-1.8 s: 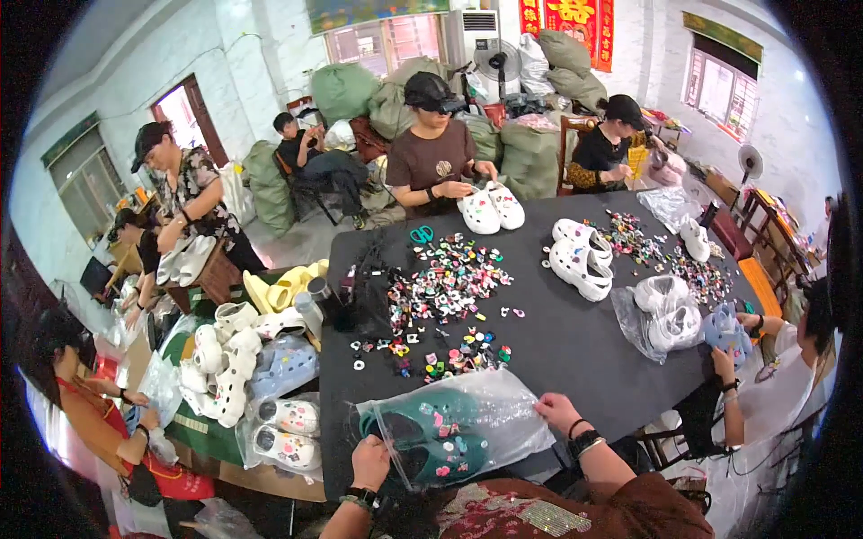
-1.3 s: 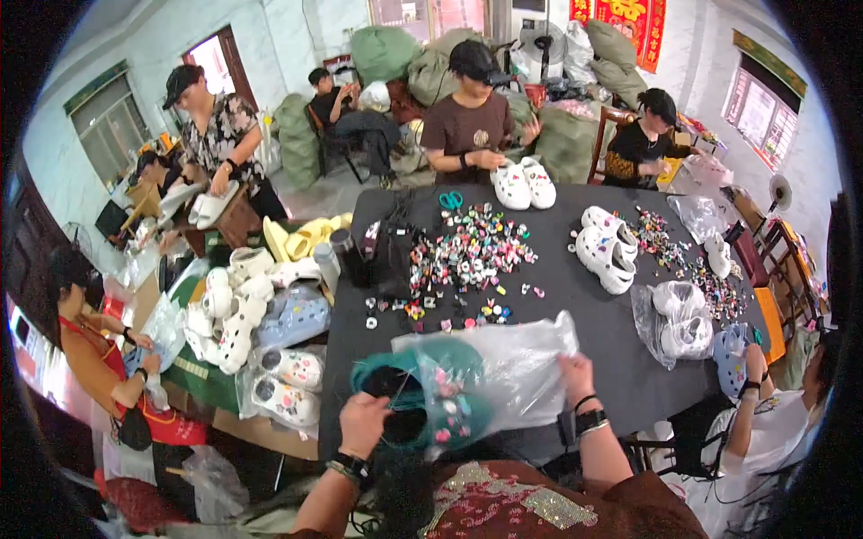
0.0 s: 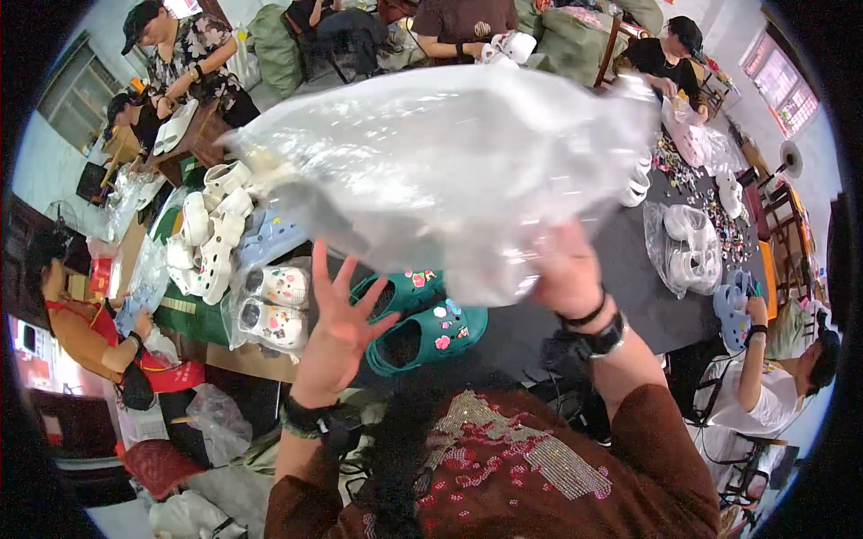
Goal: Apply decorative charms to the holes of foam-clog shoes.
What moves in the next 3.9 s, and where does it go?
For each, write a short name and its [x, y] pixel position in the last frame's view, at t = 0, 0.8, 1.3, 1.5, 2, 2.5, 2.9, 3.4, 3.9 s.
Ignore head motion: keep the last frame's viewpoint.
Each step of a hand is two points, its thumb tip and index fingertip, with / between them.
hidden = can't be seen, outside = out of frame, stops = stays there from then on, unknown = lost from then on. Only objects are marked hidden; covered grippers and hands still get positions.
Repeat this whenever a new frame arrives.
pair of teal clogs: [418, 321] [418, 321] [418, 321] [418, 321] [416, 309] [414, 310] [416, 306] [405, 309] [416, 305]
clear plastic bag: [445, 175] [206, 238] [140, 221] [163, 276] stops
left hand: [351, 296]/[333, 250] [209, 296]/[209, 273] [144, 238]/[125, 234] [225, 244]/[221, 237] [391, 301]/[384, 287] [410, 292]/[402, 294] [413, 292]/[401, 293] [404, 298]/[395, 294] [396, 321]/[394, 324]
right hand: [512, 255]/[503, 227] [514, 311]/[515, 297] [485, 316]/[488, 304] [478, 306]/[479, 290] [440, 292]/[426, 265] [423, 280]/[422, 272] [424, 270]/[426, 265] [431, 240]/[435, 242] [470, 303]/[453, 276]

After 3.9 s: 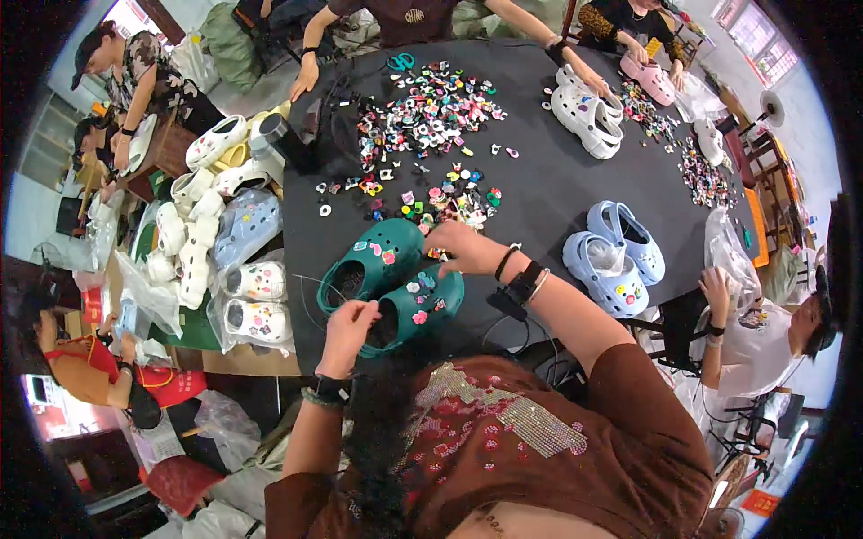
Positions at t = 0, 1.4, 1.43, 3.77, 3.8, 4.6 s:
pair of teal clogs: [392, 286] [394, 282] [394, 282] [388, 289] [386, 293] [175, 290]
left hand: [373, 306]/[372, 308] [424, 305]/[421, 301] [423, 305]/[422, 301] [369, 318]/[362, 308] [368, 320]/[362, 310] [189, 319]/[181, 322]
right hand: [445, 277]/[424, 252] [457, 244]/[460, 226] [457, 248]/[460, 229] [499, 285]/[511, 244] [499, 285]/[511, 244] [512, 285]/[526, 241]

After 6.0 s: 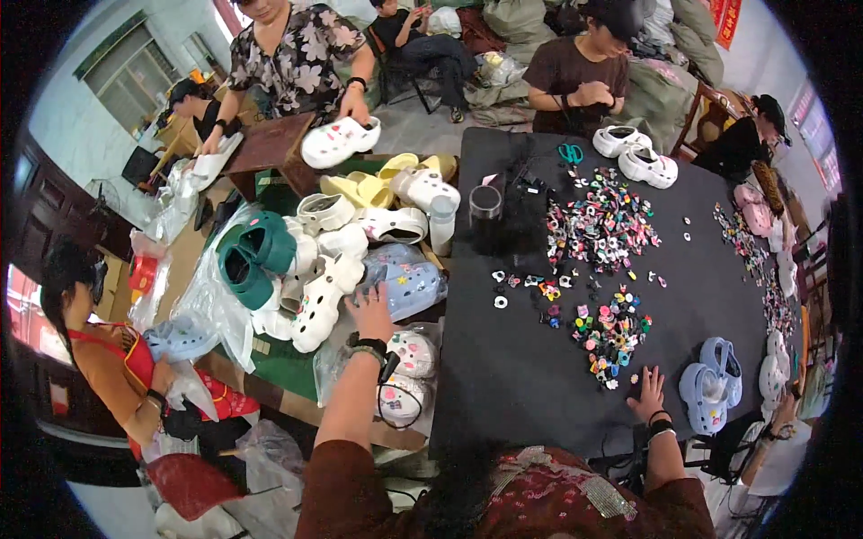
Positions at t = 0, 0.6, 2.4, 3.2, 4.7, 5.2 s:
bagged pair of light blue clogs: [403, 283] [413, 327] [729, 314] [753, 333] [754, 342] [754, 342]
pair of white clogs with charms: [405, 376] [405, 376] [405, 376] [405, 376] [384, 373] [387, 390]
clear plastic bag: [391, 376] [391, 376] [391, 376] [391, 376] [375, 376] [381, 392]
left hand: [399, 325]/[381, 286] [375, 367]/[375, 334] [639, 407]/[654, 392] [573, 405]/[569, 393] [388, 371]/[370, 367] [373, 392]/[360, 397]
right hand: [628, 406]/[647, 368] [618, 399]/[638, 367] [736, 344]/[738, 332] [724, 351]/[737, 340] [612, 407]/[629, 371] [608, 406]/[627, 371]

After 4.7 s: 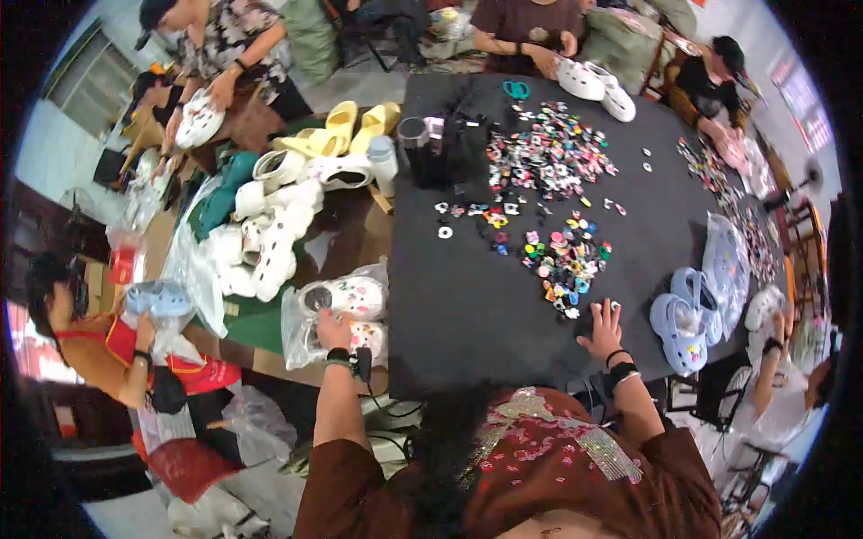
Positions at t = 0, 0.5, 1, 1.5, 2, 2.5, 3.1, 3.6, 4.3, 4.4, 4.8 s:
pair of white clogs with charms: [347, 317] [338, 322] [508, 326] [501, 326] [501, 326] [501, 326] [501, 322] [481, 324] [483, 325] [486, 325] [488, 332]
clear plastic bag: [337, 319] [330, 323] [497, 328] [490, 331] [490, 331] [490, 331] [492, 326] [562, 300] [714, 237] [706, 247] [500, 363]
left hand: [349, 313]/[332, 311] [320, 322]/[308, 328] [479, 335]/[470, 319] [546, 467]/[575, 456] outside [405, 357]/[403, 340] [480, 353]/[460, 323] [438, 346]/[437, 336] [460, 338]/[456, 324] [462, 339]/[456, 321] [479, 339]/[461, 333]
right hand: [580, 343]/[596, 305] [577, 342]/[593, 305] [577, 342]/[587, 305] [589, 337]/[590, 313] [599, 315]/[597, 301] [560, 296]/[564, 285] [543, 299]/[547, 302] [612, 270]/[611, 273] [718, 273]/[716, 240] [679, 304]/[677, 267] [552, 414]/[552, 405]

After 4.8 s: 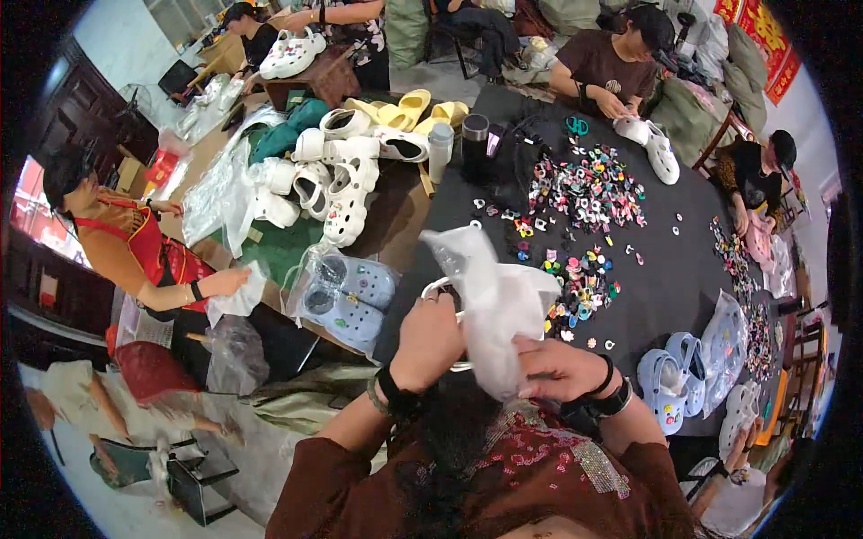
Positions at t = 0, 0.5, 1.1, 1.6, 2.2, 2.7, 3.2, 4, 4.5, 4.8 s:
pair of white clogs with charms: [519, 303] [519, 303] [519, 303] [519, 303] [519, 303] [500, 313] [501, 318] [503, 315] [496, 318] [496, 319]
clear plastic bag: [491, 307] [467, 294] [440, 271] [345, 186] [265, 190] [331, 226] stops
left hand: [475, 314]/[460, 307] [474, 315]/[476, 295] [449, 286]/[468, 280] [342, 206]/[339, 191] [342, 213]/[341, 208] [472, 296]/[472, 292] [484, 296]/[485, 299] [488, 303]/[479, 306] [482, 284]/[487, 285] [485, 286]/[490, 289]
right hand: [523, 393]/[524, 386] [510, 352]/[525, 336] [514, 295]/[510, 280] [549, 311]/[547, 287] [573, 354]/[576, 345] [559, 360]/[562, 356] [514, 316]/[522, 296] [507, 291]/[511, 289] [560, 296]/[560, 293] [547, 310]/[551, 295]

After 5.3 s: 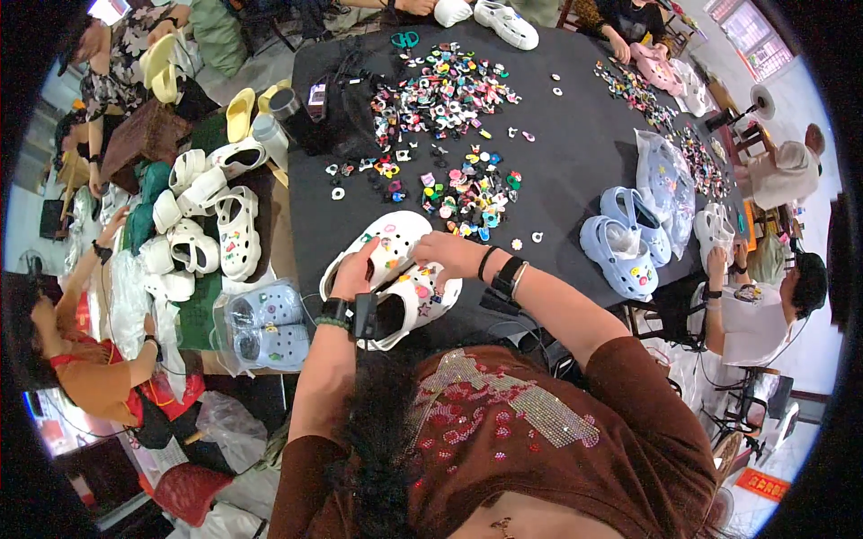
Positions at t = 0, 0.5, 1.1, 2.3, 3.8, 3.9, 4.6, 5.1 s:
pair of white clogs with charms: [395, 279] [393, 278] [391, 279] [394, 281] [386, 285] [386, 285] [393, 281] [441, 232]
left hand: [377, 241]/[387, 249] [377, 245]/[382, 257] [405, 298]/[405, 306] [399, 311]/[397, 309] [309, 301]/[299, 293] [317, 302]/[305, 291] [382, 304]/[378, 298] [402, 255]/[400, 251]
right hand: [438, 288]/[421, 264] [422, 269]/[419, 263] [425, 283]/[418, 264] [472, 219]/[474, 215] [483, 285]/[484, 265] [483, 286]/[484, 265] [424, 308]/[396, 260] [439, 227]/[438, 219]

